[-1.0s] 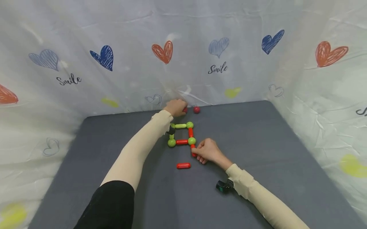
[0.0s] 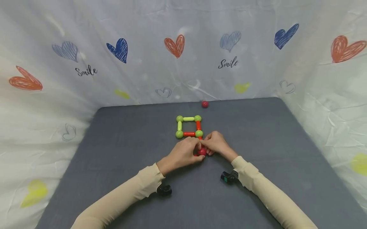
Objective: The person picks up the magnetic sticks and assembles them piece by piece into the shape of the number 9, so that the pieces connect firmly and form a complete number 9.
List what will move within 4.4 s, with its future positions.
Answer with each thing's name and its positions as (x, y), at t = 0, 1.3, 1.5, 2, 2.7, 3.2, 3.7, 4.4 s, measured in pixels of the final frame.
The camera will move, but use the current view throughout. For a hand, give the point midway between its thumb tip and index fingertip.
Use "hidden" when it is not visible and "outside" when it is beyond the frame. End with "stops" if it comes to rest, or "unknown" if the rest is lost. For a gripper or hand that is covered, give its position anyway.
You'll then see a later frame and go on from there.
left hand: (200, 153) (188, 158) (188, 158) (186, 157) stops
right hand: (200, 144) (202, 145) (202, 145) (200, 144) (199, 154) (195, 154) (192, 153) (192, 153)

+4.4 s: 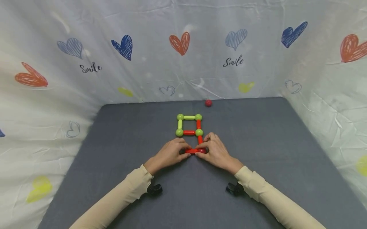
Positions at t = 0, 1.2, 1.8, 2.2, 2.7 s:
red magnetic ball: (209, 103) (209, 103) (200, 105) (175, 148) (181, 151)
left hand: (190, 153) (206, 103) (199, 108) (175, 149) (181, 152)

